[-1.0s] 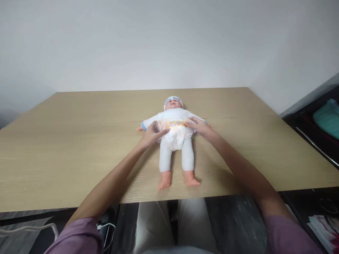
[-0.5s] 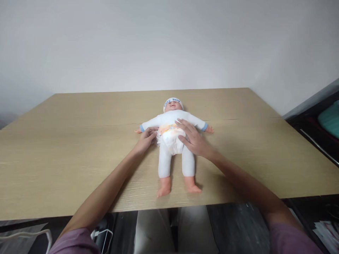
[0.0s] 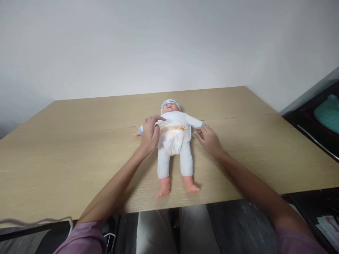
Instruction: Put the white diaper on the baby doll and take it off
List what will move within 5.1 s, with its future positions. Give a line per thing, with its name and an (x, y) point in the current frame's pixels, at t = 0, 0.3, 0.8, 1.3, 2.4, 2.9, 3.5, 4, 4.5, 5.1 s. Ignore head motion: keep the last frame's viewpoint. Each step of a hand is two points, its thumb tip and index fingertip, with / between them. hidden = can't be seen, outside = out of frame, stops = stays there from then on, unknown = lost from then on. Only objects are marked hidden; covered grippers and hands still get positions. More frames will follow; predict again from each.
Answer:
left hand: (158, 126)/(165, 123) (187, 132)/(184, 129) (189, 137)/(186, 127) (187, 137)/(184, 120) (148, 136)/(148, 142) (159, 125)/(160, 129) (160, 140)/(158, 139) (174, 155)/(166, 155) (170, 151)/(168, 152) (168, 148)/(160, 143)
right hand: (195, 134)/(195, 132) (195, 134)/(199, 135) (195, 130)/(198, 135) (182, 133)/(180, 128) (159, 137)/(160, 133) (162, 131)/(158, 124) (165, 142)/(163, 140) (179, 155)/(183, 155) (175, 155)/(177, 150) (180, 148)/(185, 145)

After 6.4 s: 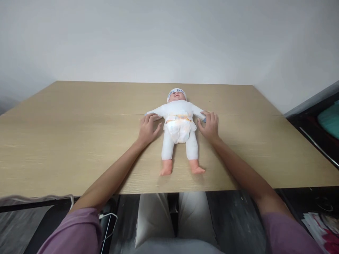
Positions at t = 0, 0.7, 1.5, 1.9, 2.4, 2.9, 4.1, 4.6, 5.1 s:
baby doll in white outfit: (178, 121) (176, 122) outside outside outside outside outside outside outside
white diaper: (179, 129) (179, 129) (179, 129) (179, 129) outside outside outside (225, 249) (197, 207)
left hand: (162, 124)/(160, 119) (162, 118)/(156, 115) outside outside outside outside outside/(228, 253) outside outside
right hand: (199, 120)/(200, 114) (194, 115)/(195, 112) (208, 220)/(201, 214) (199, 222)/(193, 214) outside/(204, 247) (216, 232)/(211, 226) outside (223, 245)/(225, 236) (204, 206)/(206, 200)

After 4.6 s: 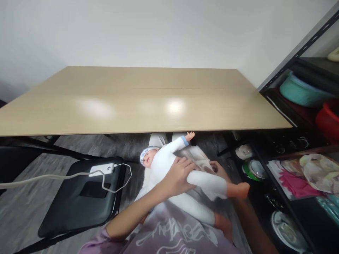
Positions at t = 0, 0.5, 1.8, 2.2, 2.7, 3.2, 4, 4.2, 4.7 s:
baby doll in white outfit: (176, 178) (176, 180) (182, 182) (188, 148) (182, 132) (178, 115) (173, 96) (173, 91) (173, 88)
white diaper: (201, 161) (186, 147) (182, 138) (182, 138) (182, 138) (182, 138) (182, 138) (182, 138) (183, 140)
left hand: (196, 183)/(199, 173) (196, 193)/(199, 183) (157, 183)/(150, 170) (163, 145)/(158, 134) (159, 124)/(153, 118) (158, 109)/(152, 106) (156, 89)/(149, 86) (156, 85)/(150, 82) (156, 84)/(149, 81)
right hand: (201, 162)/(205, 162) (191, 148)/(193, 147) (187, 155)/(182, 149) (202, 130)/(202, 125) (199, 120)/(202, 117) (194, 107)/(196, 106) (189, 90)/(192, 88) (187, 86)/(190, 85) (187, 84)/(190, 81)

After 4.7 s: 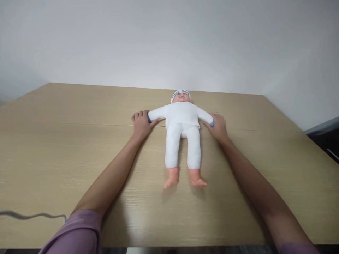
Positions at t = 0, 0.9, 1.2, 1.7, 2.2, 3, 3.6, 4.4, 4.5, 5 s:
baby doll in white outfit: (183, 123) (187, 130) (187, 130) (187, 130) (187, 130) (187, 130) (187, 130) (183, 118) (184, 117) (185, 128)
white diaper: outside outside outside hidden outside outside outside (191, 220) (191, 213) (189, 181)
left hand: (160, 119)/(150, 114) outside outside outside outside/(186, 249) outside/(177, 253) (182, 170)/(203, 173) (207, 141)/(201, 123) (207, 143)/(201, 124) (211, 170)/(212, 151)
right hand: (204, 121)/(208, 115) outside outside/(215, 249) outside outside/(214, 252) (176, 221)/(175, 193) (176, 219)/(174, 193) unknown

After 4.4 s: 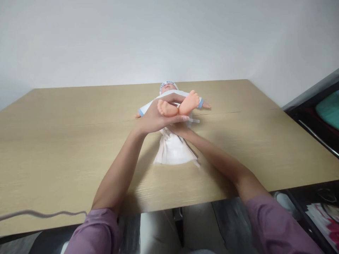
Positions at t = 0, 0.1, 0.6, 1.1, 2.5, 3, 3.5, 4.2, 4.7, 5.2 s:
baby doll in white outfit: (172, 106) (172, 105) (175, 115) (174, 115) (177, 126) stops
white diaper: (183, 177) (182, 173) (178, 150) (178, 150) (178, 139) (173, 116) (179, 133) (182, 137) stops
left hand: (190, 120)/(185, 107) (190, 121)/(186, 108) (196, 142)/(197, 128) (159, 153)/(164, 143) (163, 137)/(165, 135) (164, 100)/(163, 104) (168, 121)/(165, 125) (191, 123)/(188, 120) (193, 129)/(189, 120) (191, 130)/(188, 117)

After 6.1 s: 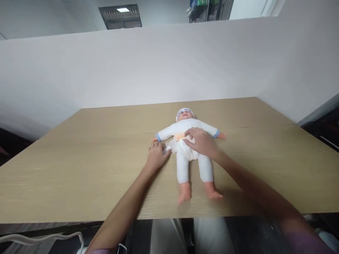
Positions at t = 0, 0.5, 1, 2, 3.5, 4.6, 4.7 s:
left hand: (170, 150)/(165, 151) (179, 133)/(177, 140) (179, 134)/(177, 136) (190, 157)/(183, 161) unknown
right hand: (185, 139)/(187, 139) (181, 139)/(185, 138) (184, 134)/(185, 134) (196, 159)/(196, 158) (195, 156)/(197, 157) (208, 141)/(209, 137) (205, 137)/(207, 130)

